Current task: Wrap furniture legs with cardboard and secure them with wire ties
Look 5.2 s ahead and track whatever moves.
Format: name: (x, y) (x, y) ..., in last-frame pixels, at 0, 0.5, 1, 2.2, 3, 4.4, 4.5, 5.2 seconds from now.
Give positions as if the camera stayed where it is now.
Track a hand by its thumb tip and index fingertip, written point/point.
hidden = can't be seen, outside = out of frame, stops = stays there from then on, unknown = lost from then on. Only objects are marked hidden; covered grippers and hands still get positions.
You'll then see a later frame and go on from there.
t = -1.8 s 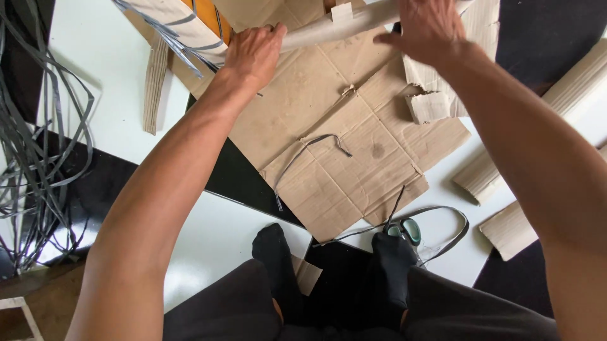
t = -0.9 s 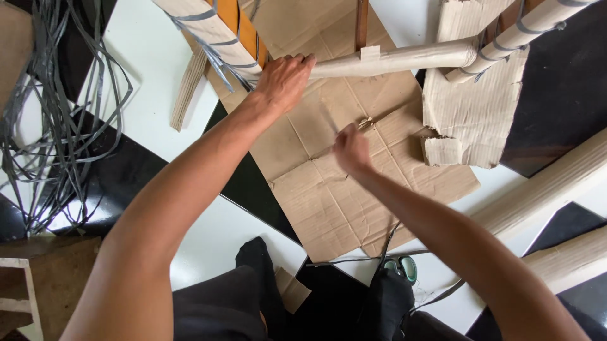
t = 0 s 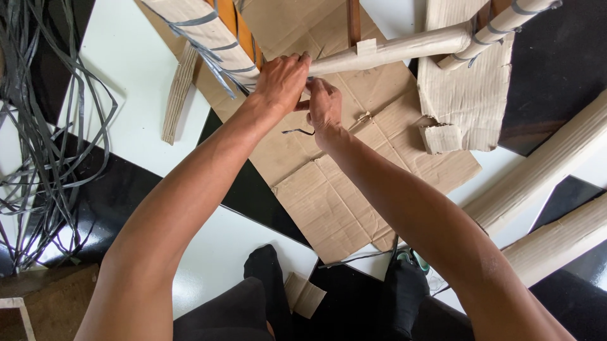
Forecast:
short gray plastic tie: (309, 95) (315, 81) (314, 84) (299, 60) (291, 72) (301, 54) (306, 42) (310, 72)
left hand: (298, 96)/(300, 59) (309, 82)/(305, 55) (310, 49)/(311, 58) (295, 73)/(303, 65) (289, 81)/(294, 76) (295, 63)/(287, 43) (293, 84)/(289, 63) (306, 71)/(307, 67)
right hand: (313, 81)/(306, 82) (320, 57)/(307, 80) (318, 57)/(308, 83) (301, 44)/(305, 60) (305, 58)/(304, 60) (305, 58)/(307, 68) (303, 57)/(314, 72) (319, 48)/(316, 45)

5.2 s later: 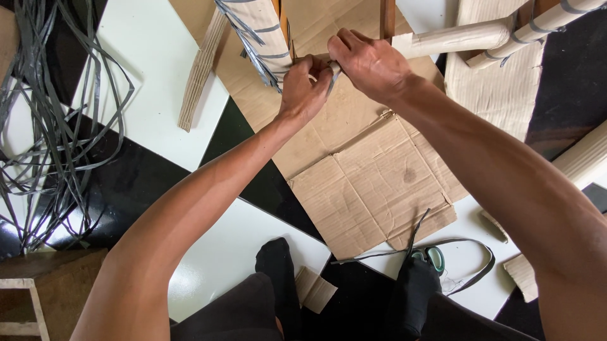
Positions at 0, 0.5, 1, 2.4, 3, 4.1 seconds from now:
short gray plastic tie: (333, 74) (328, 65) (320, 63) (324, 61) (328, 41) (332, 57)
left hand: (329, 73)/(329, 69) (319, 62)/(324, 71) (302, 88)/(301, 90) (317, 83)/(314, 90) (326, 56)/(323, 48) (328, 63)/(323, 58)
right hand: (344, 51)/(341, 49) (334, 61)/(335, 60) (340, 40)/(336, 45) (332, 46)/(329, 50) (331, 59)/(332, 65) (335, 56)/(333, 53)

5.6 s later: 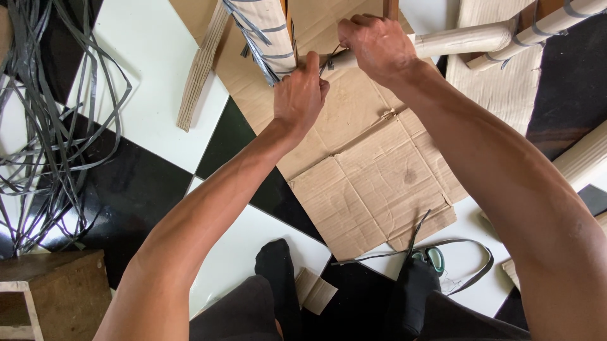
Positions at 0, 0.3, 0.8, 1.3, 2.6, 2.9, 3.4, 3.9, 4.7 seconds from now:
short gray plastic tie: (245, 50) (245, 50) hidden hidden (354, 109) (351, 83) (354, 79) (359, 67) (357, 50)
left hand: (313, 78)/(310, 69) (301, 102)/(297, 94) (255, 81)/(249, 64) (252, 114)/(246, 119) (346, 68)/(347, 55) (349, 51)/(344, 58) (356, 48)/(352, 53) (375, 29)/(367, 32) (354, 39)/(358, 31)
right hand: (352, 37)/(349, 38) (355, 34)/(347, 21) (334, 104)/(322, 97) (350, 124)/(341, 121) (354, 91)/(344, 92) (351, 80)/(341, 79) (354, 82)/(343, 86) (376, 77)/(368, 74) (366, 50)/(371, 53)

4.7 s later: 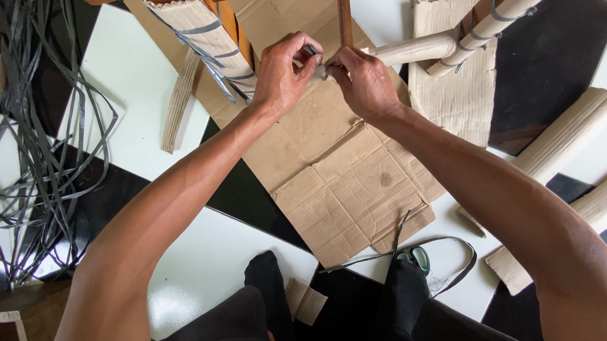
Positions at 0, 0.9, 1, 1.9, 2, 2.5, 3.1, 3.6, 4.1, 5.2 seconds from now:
left hand: (317, 60)/(319, 53) (315, 59)/(308, 54) (316, 67)/(313, 62) (315, 55)/(309, 50) (313, 52)/(308, 48) (316, 61)/(311, 61) (320, 76)/(321, 73) (316, 67)/(325, 56) (318, 74)/(328, 66) (316, 95)/(309, 97)
right hand: (331, 68)/(336, 70) (324, 49)/(330, 53) (324, 45)/(330, 47) (325, 62)/(321, 65) (329, 66)/(321, 69) (325, 58)/(323, 72) (329, 69)/(336, 72) (339, 59)/(334, 58) (335, 63)/(333, 62) (334, 46)/(336, 45)

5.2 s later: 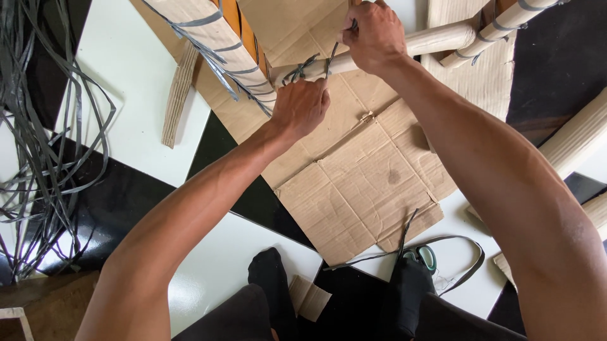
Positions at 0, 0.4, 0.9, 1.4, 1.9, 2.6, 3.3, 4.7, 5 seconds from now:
left hand: (323, 88)/(316, 90) (325, 91)/(317, 95) (325, 91)/(319, 97) (324, 85)/(317, 93) (333, 53)/(322, 72) (324, 64)/(320, 66) (327, 66)/(330, 63) (327, 62)/(333, 59) (328, 59)/(330, 59)
right hand: (344, 36)/(346, 34) (336, 23)/(344, 23) (338, 53)/(342, 54) (339, 51)/(343, 55) (337, 57)/(336, 54) (338, 56)/(338, 65) (335, 62)/(339, 66) (356, 56)/(350, 48) (358, 58)/(347, 47)

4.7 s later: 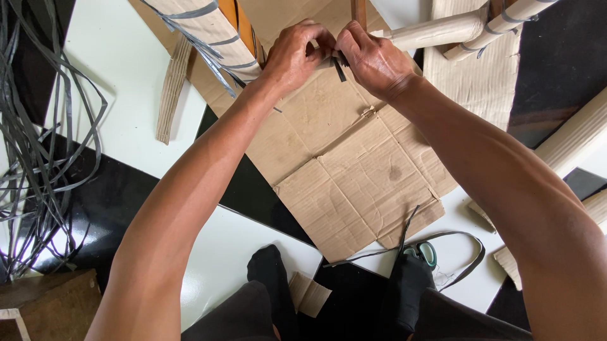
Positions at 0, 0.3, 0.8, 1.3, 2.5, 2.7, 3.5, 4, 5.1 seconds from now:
short dark plastic tie: (407, 225) (407, 225) (407, 225) (407, 225) (407, 225) (398, 244) (389, 177) (453, 275) (517, 189)
long dark plastic tie: (474, 237) (474, 237) (474, 237) (474, 237) (474, 237) (474, 237) (474, 237) (442, 234) (552, 190)
left hand: (325, 53)/(332, 50) (326, 50)/(328, 50) (324, 47)/(319, 40) (320, 85)/(329, 67) (246, 147)/(248, 142) (245, 150)/(249, 144) (253, 152)/(255, 148) (253, 154)/(255, 150) (265, 167)/(268, 162)
right hand: (355, 47)/(348, 39) (357, 49)/(345, 38) (352, 56)/(350, 56) (373, 89)/(380, 75) (396, 162)/(402, 163) (390, 220)/(410, 218) (388, 153)/(397, 160) (438, 239)/(434, 225) outside

